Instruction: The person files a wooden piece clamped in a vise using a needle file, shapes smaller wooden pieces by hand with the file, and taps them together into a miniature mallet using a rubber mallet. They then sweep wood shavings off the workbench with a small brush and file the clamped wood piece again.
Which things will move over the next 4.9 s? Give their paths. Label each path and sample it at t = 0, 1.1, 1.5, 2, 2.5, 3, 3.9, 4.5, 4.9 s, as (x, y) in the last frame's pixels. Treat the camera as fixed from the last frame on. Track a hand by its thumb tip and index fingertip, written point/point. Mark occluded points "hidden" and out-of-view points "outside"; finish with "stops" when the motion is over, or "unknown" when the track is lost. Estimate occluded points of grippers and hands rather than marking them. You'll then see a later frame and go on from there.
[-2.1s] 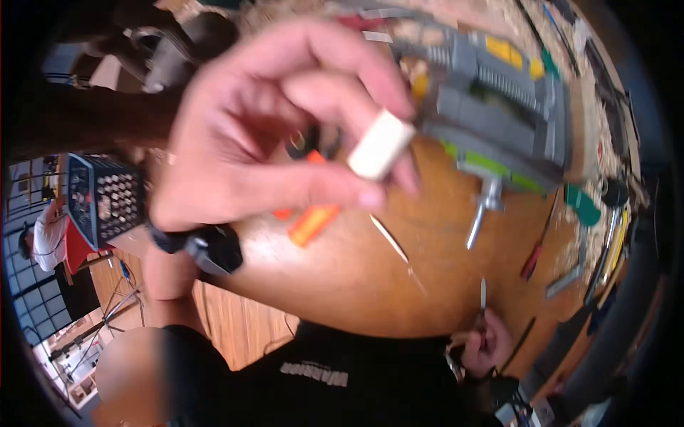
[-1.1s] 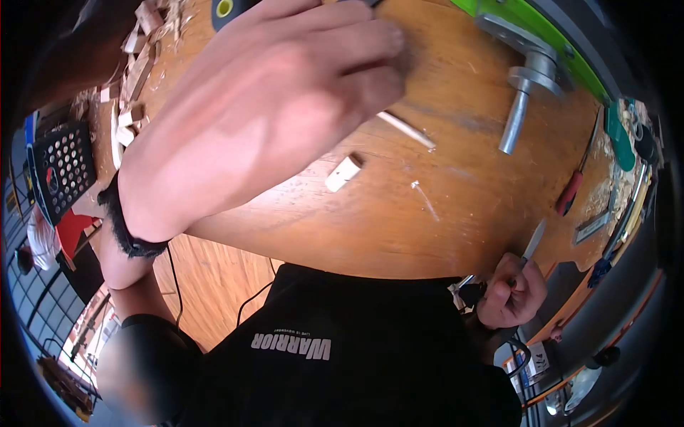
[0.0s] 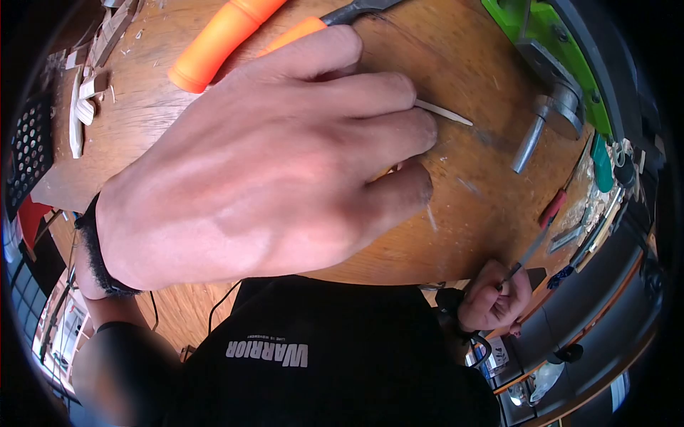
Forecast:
small pale wooden block: hidden hidden hidden (411, 203) (413, 208) (411, 203) (444, 284) (469, 262) (431, 279)
red-handled needle file: (518, 265) (507, 262) (508, 262) (509, 265) (509, 266) (490, 262) (426, 280) (440, 266) (436, 258)
left hand: (373, 211)/(410, 174) (380, 215)/(416, 182) (385, 234)/(410, 182) (379, 224)/(407, 177) (387, 230)/(414, 182) (392, 227)/(420, 188) (435, 270)/(452, 240) (458, 251)/(464, 213) (424, 284)/(433, 252)
right hand: (483, 297)/(514, 267) (471, 291)/(497, 272) (471, 294)/(496, 268) (474, 298)/(505, 262) (477, 296)/(510, 265) (478, 289)/(492, 270) (440, 307)/(472, 281) (442, 301)/(475, 262) (439, 284)/(463, 271)

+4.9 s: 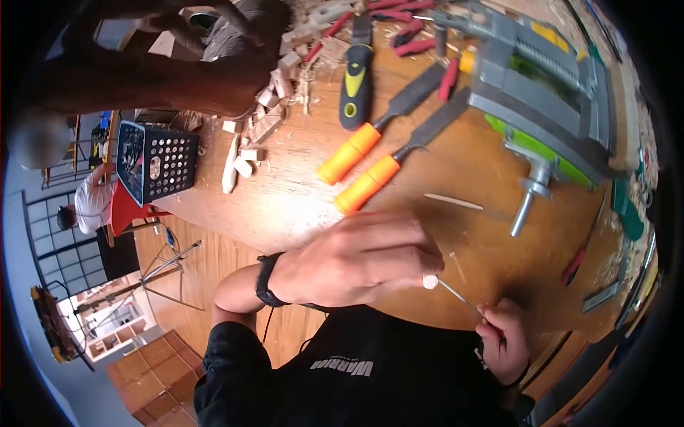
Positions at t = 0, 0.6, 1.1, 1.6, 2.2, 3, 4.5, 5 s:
small pale wooden block: (431, 281) (396, 283) hidden hidden hidden (418, 305) (456, 260) (443, 277)
red-handled needle file: (466, 303) (453, 301) (465, 317) (460, 322) (452, 331) (453, 318) (482, 307) (467, 303)
left hand: (430, 287)/(434, 269) (388, 283)/(394, 268) (376, 305)/(386, 286) (377, 313)/(383, 295) (377, 325)/(391, 308) (422, 304)/(432, 289) (451, 287)/(467, 227) (444, 305)/(462, 246)
right hand: (469, 326)/(483, 312) (458, 327)/(465, 307) (455, 333)/(473, 315) (466, 334)/(471, 317) (460, 331)/(461, 330) (464, 324)/(478, 310) (489, 318)/(502, 302) (484, 313)/(492, 299)

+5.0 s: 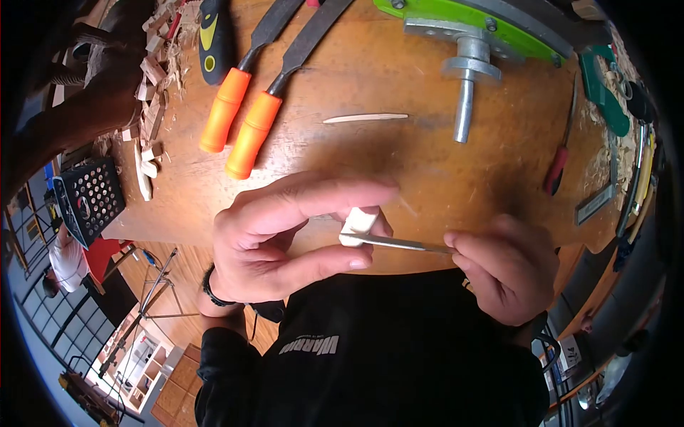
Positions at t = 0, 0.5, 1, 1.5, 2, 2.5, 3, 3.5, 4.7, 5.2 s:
small pale wooden block: (358, 225) (347, 230) (322, 229) (318, 224) (321, 227) (320, 228) stops
red-handled needle file: (417, 247) (402, 246) (366, 245) (362, 241) (372, 236) (369, 238) (370, 241) (371, 240) (362, 238) (355, 237)
left hand: (370, 263)/(376, 175) (357, 270)/(356, 200) (327, 257)/(318, 210) (318, 248)/(309, 202) stops
right hand: (446, 253)/(449, 235) (449, 252)/(435, 240) (408, 258)/(389, 237) (398, 255)/(383, 236) (411, 247)/(388, 234) (407, 256)/(379, 231) (408, 259)/(378, 234) (404, 254)/(381, 232) (401, 249)/(376, 231) (393, 247)/(368, 231)

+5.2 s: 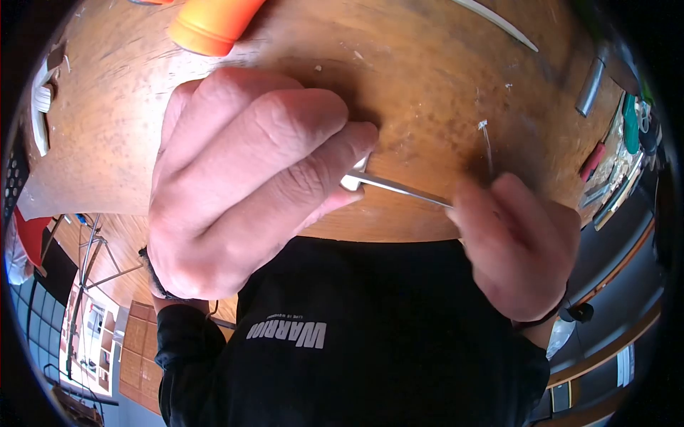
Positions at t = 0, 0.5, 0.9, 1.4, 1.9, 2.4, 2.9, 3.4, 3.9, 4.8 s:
small pale wooden block: (355, 175) (355, 174) (355, 174) (354, 172) (344, 169) (347, 172) (343, 171) (332, 173) (345, 167) (340, 164)
red-handled needle file: (413, 193) (417, 195) (426, 195) (405, 186) (394, 184) (399, 182) (406, 187) (376, 183) (395, 188) (405, 193)
left hand: (345, 210)/(361, 131) (345, 205)/(355, 129) (347, 207)/(360, 127) (351, 210)/(362, 127) (341, 202)/(344, 121) (340, 202)/(356, 127) (339, 205)/(350, 127) (330, 207)/(334, 121) (337, 205)/(343, 120) (339, 200)/(342, 121)
right hand: (466, 215)/(454, 191) (468, 222)/(457, 202) (477, 224)/(474, 209) (454, 208)/(442, 188) (441, 205)/(430, 183) (450, 199)/(436, 182) (457, 210)/(446, 192) (423, 209)/(402, 177) (443, 211)/(430, 187) (459, 217)/(448, 192)

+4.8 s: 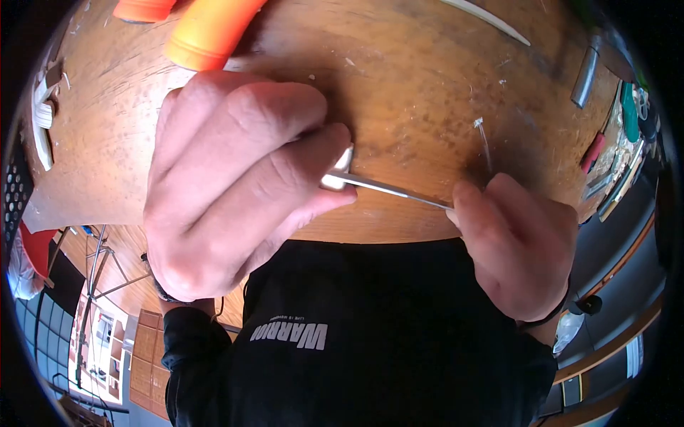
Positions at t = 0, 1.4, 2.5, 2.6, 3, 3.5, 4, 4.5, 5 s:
small pale wooden block: (338, 170) (325, 179) (324, 177) (323, 174) (302, 176) (303, 176) (299, 181) (293, 178) (289, 171)
red-handled needle file: (404, 194) (389, 194) (381, 189) (373, 188) (349, 189) (355, 188) (377, 195) (353, 189) (356, 195)
left hand: (338, 204)/(337, 127) (331, 209)/(327, 129) (328, 207)/(327, 128) (328, 206)/(327, 124) (314, 209)/(305, 124) (313, 202)/(304, 124) (308, 207)/(301, 126) (305, 207)/(297, 126) (295, 202)/(281, 125)
right hand: (459, 215)/(446, 191) (446, 216)/(435, 197) (436, 207)/(423, 188) (427, 207)/(414, 188) (405, 225)/(396, 206) (406, 209)/(397, 187) (436, 216)/(424, 198) (410, 207)/(402, 190) (418, 217)/(408, 201)

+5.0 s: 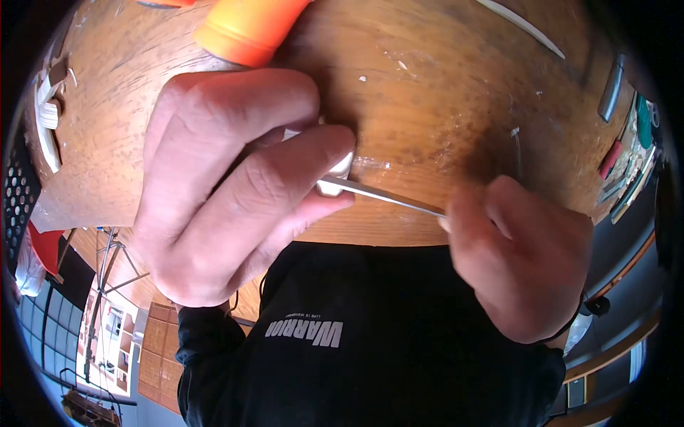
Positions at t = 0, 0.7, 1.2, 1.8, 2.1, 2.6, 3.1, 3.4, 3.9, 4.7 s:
small pale wooden block: (336, 175) (338, 173) (344, 167) hidden hidden hidden (82, 115) (124, 139) (289, 220) (385, 134)
red-handled needle file: (398, 200) (414, 193) (545, 198) (555, 190) (551, 189) (553, 186) (554, 186) (554, 189) (557, 192) (554, 200)
left hand: (337, 206)/(331, 127) (348, 211)/(335, 132) (354, 210)/(334, 124) unknown
right hand: (456, 222)/(452, 208) (471, 224)/(467, 207) (551, 221)/(557, 214) (555, 212)/(556, 205) (552, 213)/(556, 201) (550, 210)/(555, 200) (551, 210)/(554, 201) (552, 210)/(555, 201) (553, 215)/(559, 209) (560, 217)/(567, 205)

